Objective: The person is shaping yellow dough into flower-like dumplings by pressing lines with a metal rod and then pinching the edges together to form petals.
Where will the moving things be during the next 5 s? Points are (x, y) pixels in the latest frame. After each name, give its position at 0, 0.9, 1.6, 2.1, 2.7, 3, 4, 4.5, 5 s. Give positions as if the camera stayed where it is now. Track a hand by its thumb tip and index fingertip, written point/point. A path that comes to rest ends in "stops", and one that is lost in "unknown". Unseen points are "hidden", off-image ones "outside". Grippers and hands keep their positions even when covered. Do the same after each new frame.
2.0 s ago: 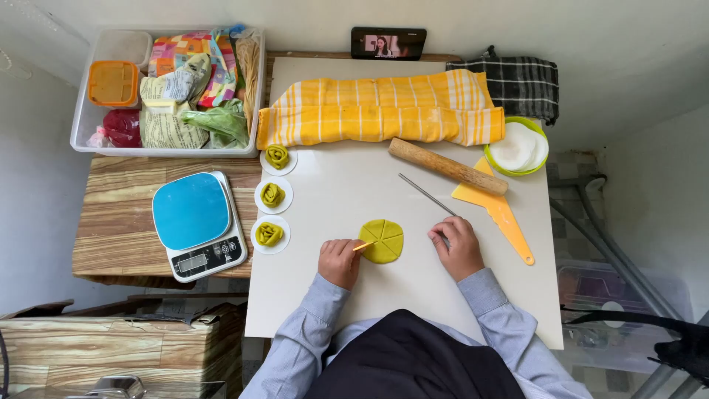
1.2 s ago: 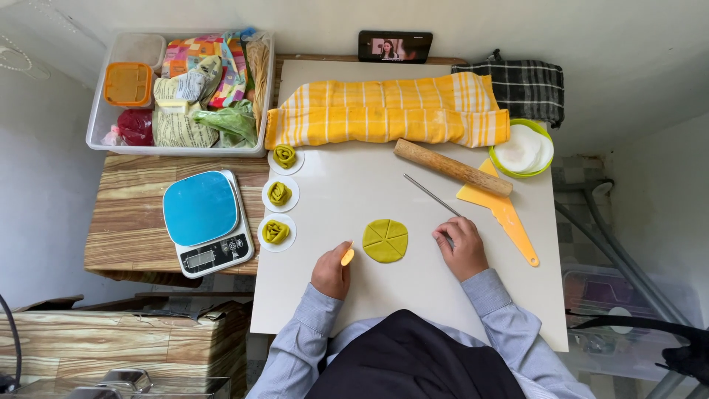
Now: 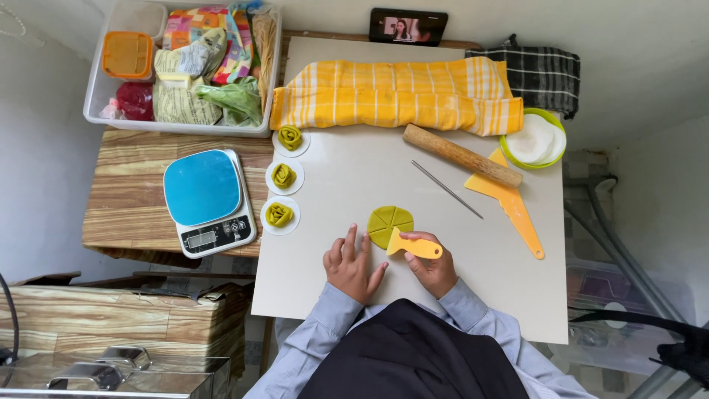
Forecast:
small yellow plastic scraper: (414, 245) (400, 242) (398, 246) (395, 247) (394, 281) (443, 250) (481, 239) stops
left hand: (385, 263)/(367, 236) (383, 260)/(368, 234) (375, 258)/(366, 232) (372, 256)/(365, 230) (371, 253)/(359, 226) (389, 258)/(356, 223) (384, 246)/(361, 216) (387, 225)/(376, 207) (381, 213)/(379, 208)
right hand: (408, 253)/(410, 235) (391, 250)/(392, 230) (390, 252)/(387, 237) (389, 254)/(387, 240) (387, 289)/(385, 269) (438, 265)/(445, 244) (425, 243)/(422, 228) (395, 223)/(395, 205) (394, 213)/(392, 203)

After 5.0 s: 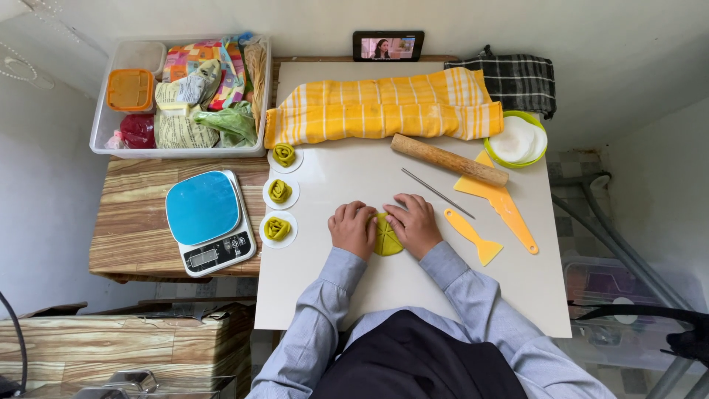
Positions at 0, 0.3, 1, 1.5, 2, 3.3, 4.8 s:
left hand: (375, 219)/(372, 214) (369, 220)/(368, 212) (374, 215)/(374, 210) (381, 218)/(379, 218) (380, 224)/(379, 218) (375, 233)/(376, 223) (378, 237)/(377, 224)
right hand: (387, 217)/(385, 208) (400, 223)/(400, 211) (398, 203)/(390, 200) (387, 217)/(383, 210) (385, 221)/(391, 220) (381, 226)/(384, 223) (382, 225)/(385, 224)

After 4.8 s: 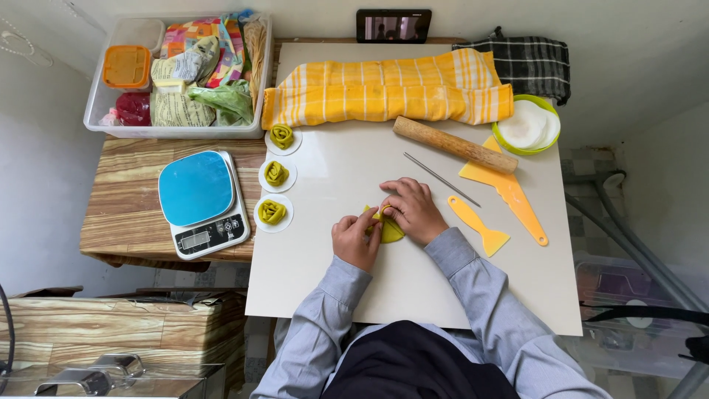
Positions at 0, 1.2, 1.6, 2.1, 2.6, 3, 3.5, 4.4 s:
left hand: (378, 222)/(376, 209) (387, 227)/(376, 214) (383, 224)/(376, 226) (382, 225)/(376, 228) (379, 225)/(379, 205) stops

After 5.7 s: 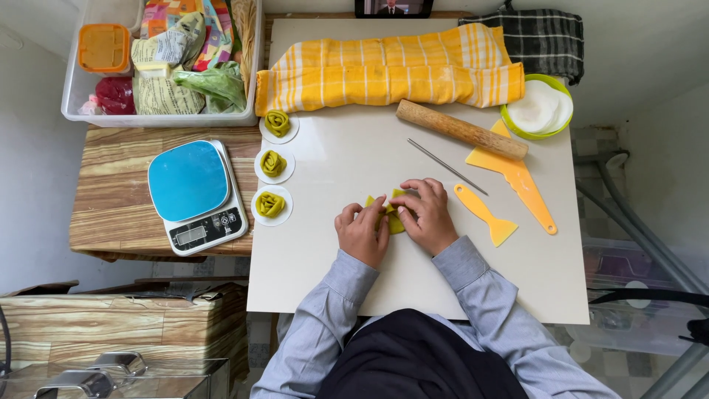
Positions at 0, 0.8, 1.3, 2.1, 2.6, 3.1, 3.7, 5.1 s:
left hand: (384, 216)/(384, 198) (383, 219)/(384, 198) (382, 221)/(384, 198) (377, 220)/(376, 198) (371, 213)/(367, 192) (371, 204)/(367, 199) (378, 198)/(378, 194) (380, 188)/(379, 179)
right hand: (402, 208)/(393, 203) (404, 206)/(394, 205) (404, 206)/(393, 204) (415, 199)/(407, 197) (408, 195)/(405, 187) (398, 194)/(401, 193) (395, 195)/(397, 197) (389, 185)/(391, 184)

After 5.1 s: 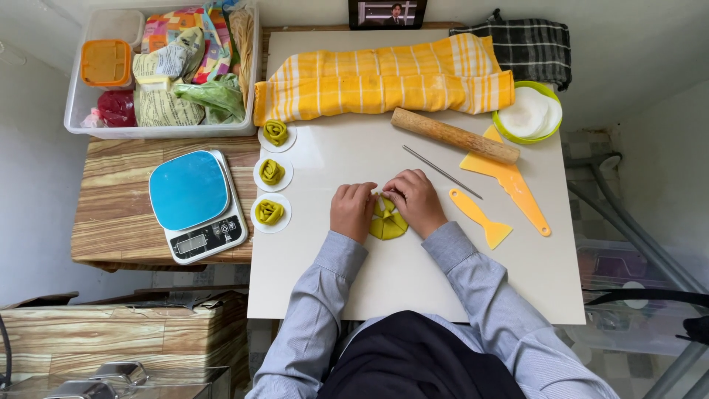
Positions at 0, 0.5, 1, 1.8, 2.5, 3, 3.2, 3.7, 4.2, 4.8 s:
left hand: (376, 193)/(374, 185) (368, 217)/(361, 207) (367, 228)/(363, 225) (364, 218)/(363, 214) (371, 224)/(366, 219) (374, 228)/(371, 220) (374, 229)/(372, 221) (380, 234)/(378, 229) (385, 238)/(384, 229) (384, 238)/(384, 231)
right hand: (384, 191)/(386, 190) (410, 207)/(417, 195) (405, 224)/(410, 211) (406, 212)/(408, 210) (402, 209)/(405, 214) (399, 215)/(402, 216) (400, 209)/(402, 209) (403, 206)/(406, 198) (396, 238)/(394, 230) (435, 186)/(444, 167)

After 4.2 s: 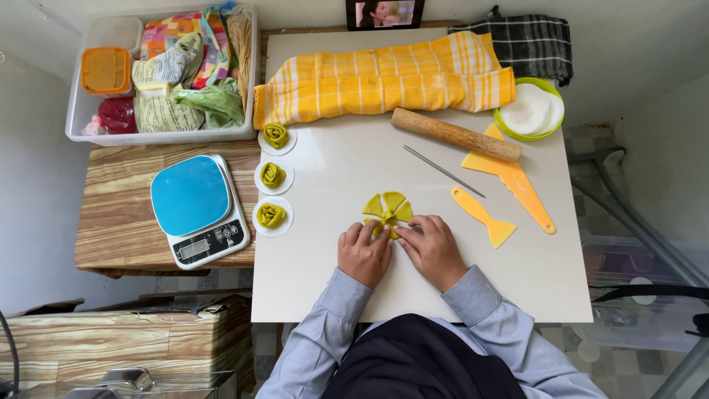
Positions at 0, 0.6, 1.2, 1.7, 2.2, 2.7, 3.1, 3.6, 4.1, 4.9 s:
thin metal rod: (443, 172) (443, 169) (422, 196) (435, 217) (431, 223) (428, 224) (422, 224) (414, 225) (421, 224) (433, 219)
right hand: (400, 239)/(398, 231) (439, 185)/(447, 166) (421, 200)/(424, 197) (435, 218)/(435, 217) (436, 223)/(433, 221) (430, 225)/(431, 222) (424, 223)/(425, 222) (422, 228)/(419, 225) (419, 222)/(420, 218) (408, 240)/(407, 210)

